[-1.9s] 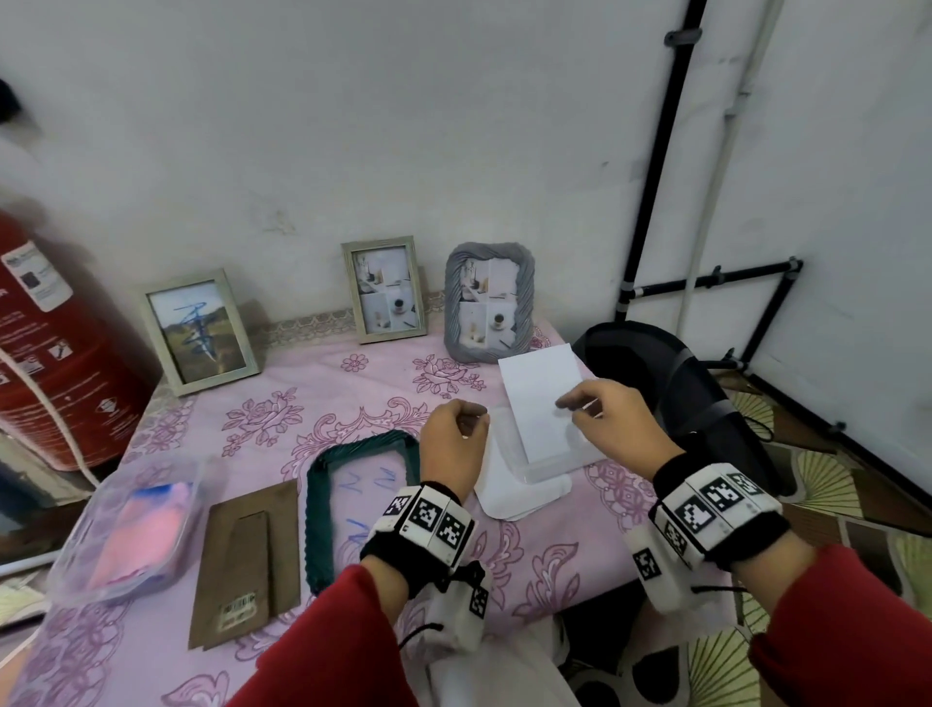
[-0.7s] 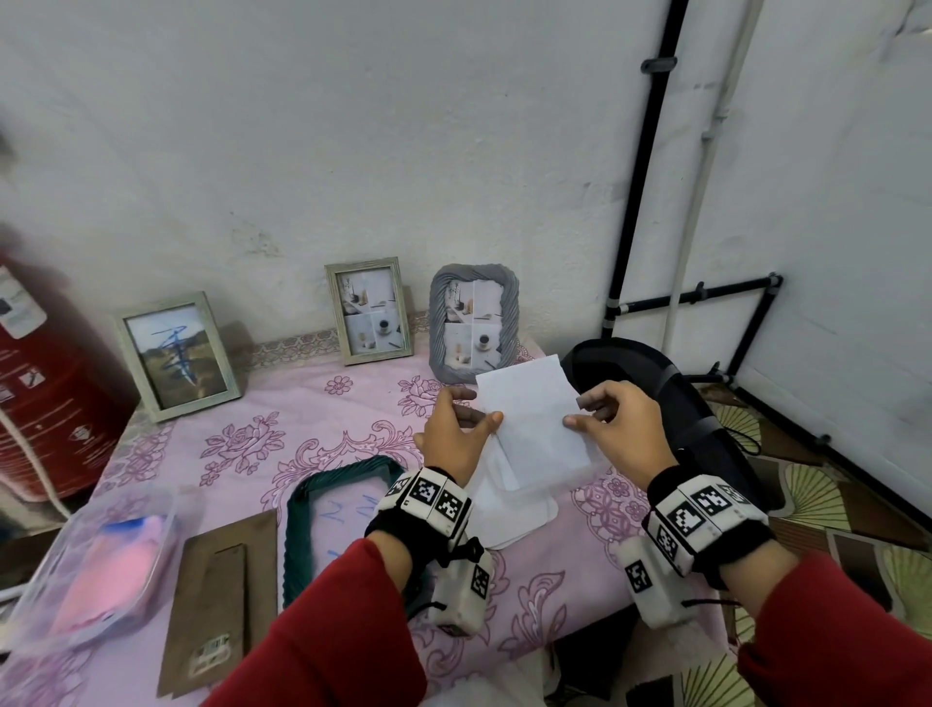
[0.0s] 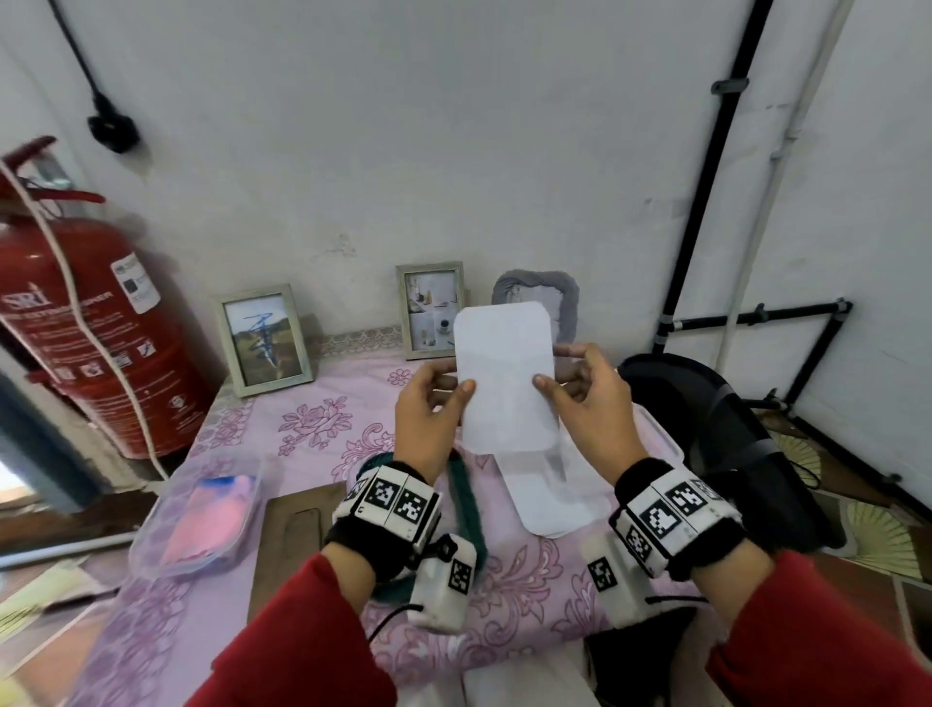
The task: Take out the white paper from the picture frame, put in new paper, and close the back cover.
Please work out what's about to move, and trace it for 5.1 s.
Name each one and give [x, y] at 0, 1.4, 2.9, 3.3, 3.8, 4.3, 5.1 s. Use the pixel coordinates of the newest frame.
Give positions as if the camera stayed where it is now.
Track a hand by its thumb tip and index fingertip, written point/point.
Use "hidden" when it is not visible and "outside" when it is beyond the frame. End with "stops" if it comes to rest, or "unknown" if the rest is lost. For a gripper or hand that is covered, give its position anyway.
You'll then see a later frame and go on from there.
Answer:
green woven picture frame: [463, 510] [395, 531] [389, 535] [392, 533] [397, 529] [406, 581] [400, 529]
cat photo with white back and rounded corners: [505, 378] [347, 545] [333, 567] [333, 567] [333, 567] [333, 567] hidden
brown frame backing board: [294, 542] [294, 542] [303, 546] [312, 539] [317, 481] [418, 501] [415, 516]
left hand: [467, 383]/[458, 364] [380, 523]/[363, 492] [326, 559]/[279, 547] [325, 539]/[284, 522] [284, 479]/[271, 450] [388, 506]/[373, 482] [384, 521]/[360, 499]
right hand: [538, 376]/[551, 351] [447, 506]/[454, 473] [463, 513]/[455, 487] [468, 514]/[455, 488] [476, 514]/[456, 488] [475, 513]/[460, 485] [451, 516]/[453, 486]

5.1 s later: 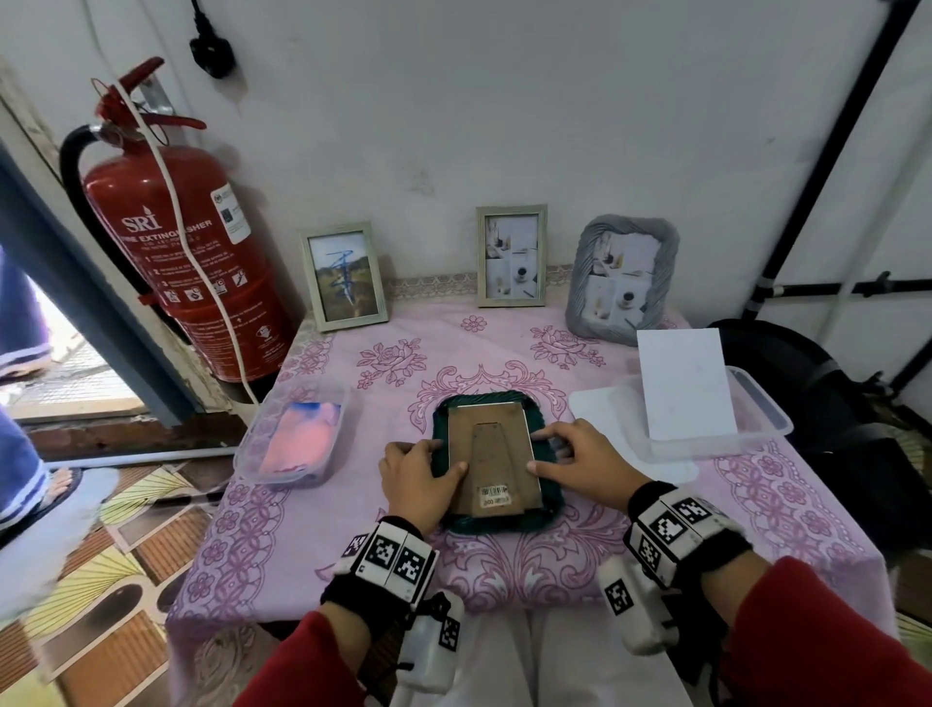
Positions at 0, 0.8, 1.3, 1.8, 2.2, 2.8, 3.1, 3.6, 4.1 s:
left hand: [461, 459]/[438, 436] [460, 444]/[444, 438] [484, 446]/[436, 408] [483, 447]/[440, 411] [483, 447]/[443, 411] [483, 447]/[443, 410] [470, 437]/[448, 418] [423, 504]/[447, 484] [452, 513]/[441, 502]
right hand: [529, 462]/[530, 434] [531, 440]/[535, 422] [513, 441]/[534, 406] [515, 443]/[533, 409] [514, 442]/[530, 406] [516, 441]/[525, 405] [518, 436]/[528, 410] [540, 501]/[536, 482] [540, 507]/[550, 503]

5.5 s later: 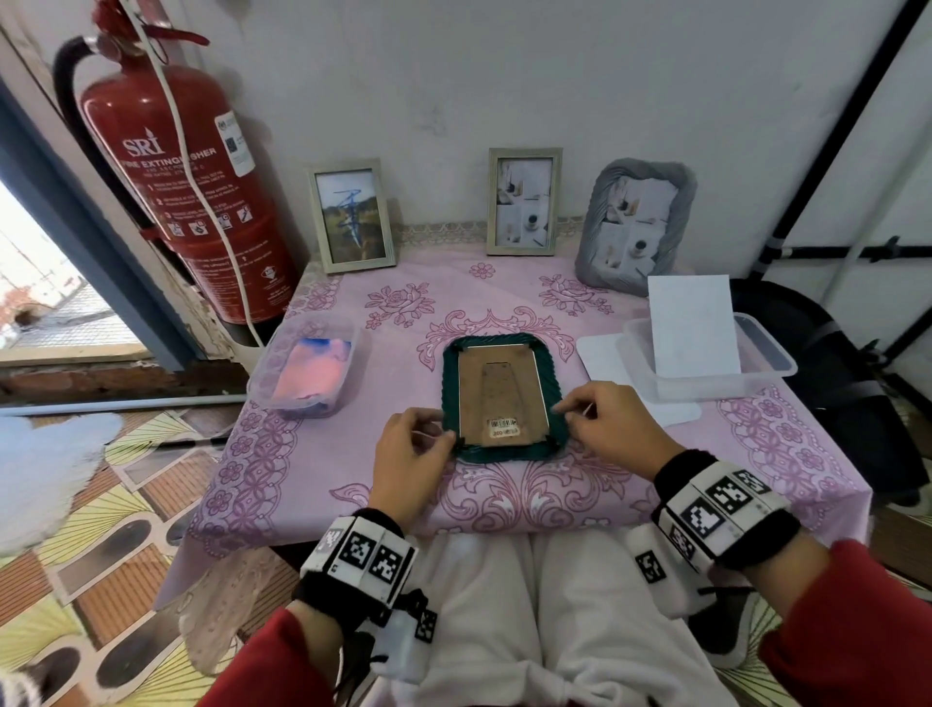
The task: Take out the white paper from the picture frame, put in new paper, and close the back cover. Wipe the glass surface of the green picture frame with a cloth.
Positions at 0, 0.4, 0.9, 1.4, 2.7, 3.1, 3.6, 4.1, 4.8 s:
green woven picture frame: [502, 398] [497, 398] [508, 354] [517, 287] [487, 389] [486, 394] stops
cat photo with white back and rounded corners: hidden hidden hidden [513, 284] [487, 384] [486, 390] stops
brown frame backing board: [501, 395] [497, 392] [511, 352] hidden hidden hidden hidden hidden hidden
pink and blue cloth: [312, 369] [312, 369] [312, 369] [312, 369] [312, 369] [312, 369] [323, 365] [324, 359] [463, 330]
left hand: [445, 431]/[443, 415] [444, 429]/[442, 423] [472, 405]/[466, 384] [526, 375]/[528, 349] [449, 402]/[427, 373] [444, 383]/[427, 349] [332, 380]/[327, 351] [320, 372]/[323, 346] [467, 350]/[461, 318]
right hand: [571, 412]/[551, 413] [514, 420]/[502, 402] [511, 373]/[492, 353] [526, 298]/[542, 296] [519, 406]/[530, 361] [516, 412]/[531, 355] [523, 406]/[527, 361] [523, 406]/[527, 360] [525, 398]/[529, 356]

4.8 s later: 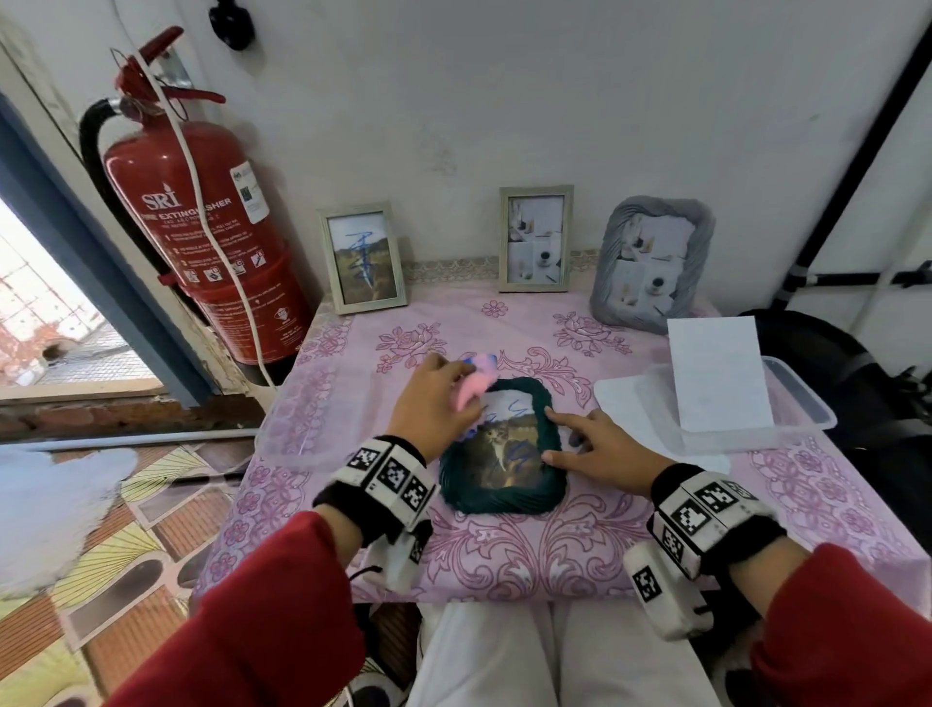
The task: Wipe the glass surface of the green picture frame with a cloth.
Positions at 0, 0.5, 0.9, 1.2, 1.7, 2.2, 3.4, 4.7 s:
cat photo with white back and rounded corners: [505, 443] [530, 442] [535, 438] [518, 449] [490, 467] [496, 446] [500, 447] [492, 421]
pink and blue cloth: [475, 382] [495, 432] [498, 434] [493, 434] [474, 422] [515, 423] [493, 401] [488, 461]
left hand: [479, 401]/[473, 366] [498, 438]/[494, 390] [506, 456]/[488, 377] [460, 490]/[456, 386] [460, 494]/[460, 393] stops
right hand: [541, 450]/[544, 402] [549, 445]/[547, 403] [548, 446]/[545, 404] [523, 411]/[521, 376] [477, 419]/[471, 402] [527, 422]/[508, 419] [507, 409]/[495, 405] [512, 462]/[499, 470]

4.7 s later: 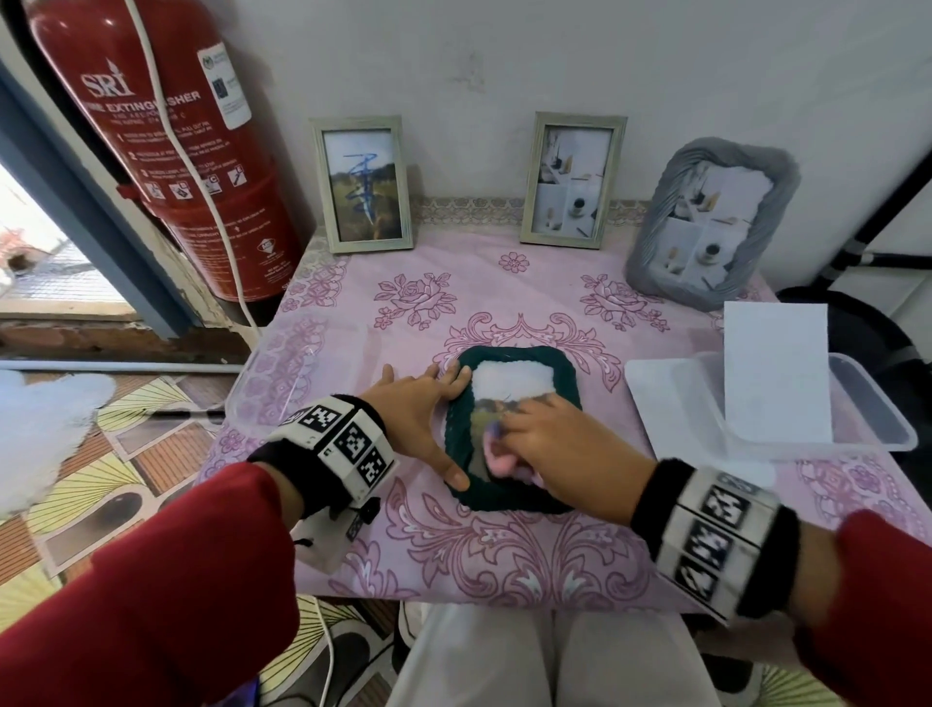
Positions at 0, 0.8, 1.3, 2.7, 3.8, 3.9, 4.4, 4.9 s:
cat photo with white back and rounded corners: [507, 401] [505, 386] [513, 435] [504, 421] [508, 435] [510, 434] [506, 380] [488, 402]
pink and blue cloth: [502, 453] [498, 430] [507, 395] [537, 447] [520, 402] [509, 388] [511, 431] [530, 442]
right hand: [528, 454]/[514, 464] [517, 431]/[501, 435] [517, 389]/[505, 392] [559, 454]/[539, 461] [545, 413]/[529, 414] [533, 392]/[518, 395] [510, 449]/[495, 409] [542, 409]/[524, 402]

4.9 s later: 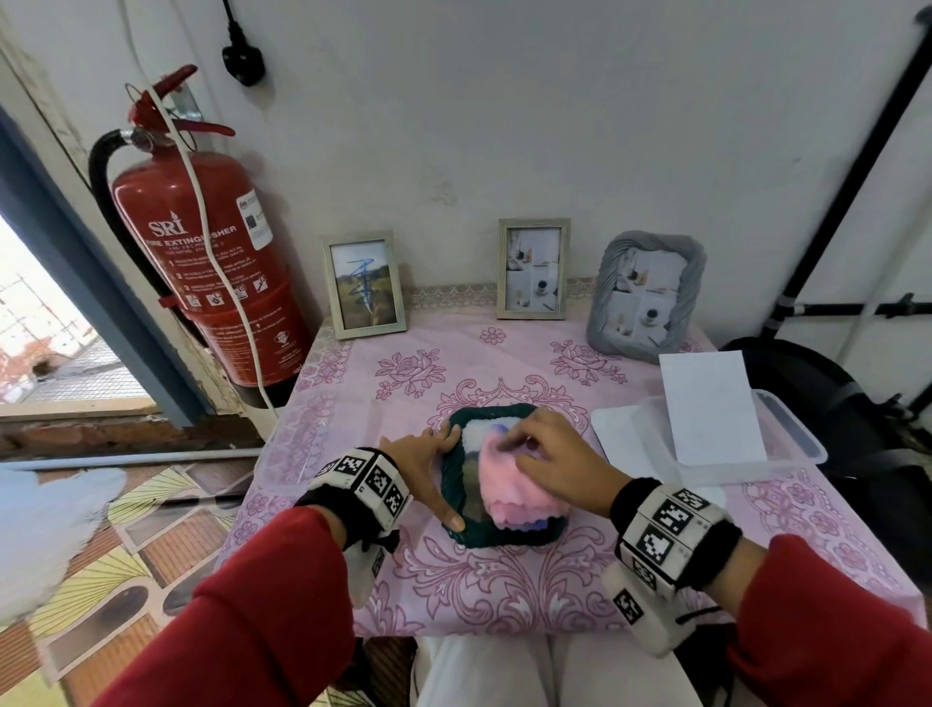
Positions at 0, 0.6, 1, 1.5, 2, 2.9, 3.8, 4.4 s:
cat photo with white back and rounded corners: [475, 453] [499, 427] [491, 429] hidden hidden hidden hidden [502, 469]
pink and blue cloth: [513, 484] [505, 488] [515, 484] [498, 451] [493, 469] [501, 464] [505, 460] [360, 377]
left hand: [458, 523]/[458, 423] [457, 522]/[460, 425] [459, 522]/[457, 423] [459, 521]/[458, 424] [459, 523]/[458, 424] [460, 519]/[460, 423] [494, 451]/[482, 440] [335, 374]/[352, 354]
right hand: [518, 453]/[503, 449] [508, 467]/[528, 419] [518, 455]/[529, 435] [511, 436]/[504, 391] [500, 448]/[480, 434] [536, 471]/[530, 422] stops

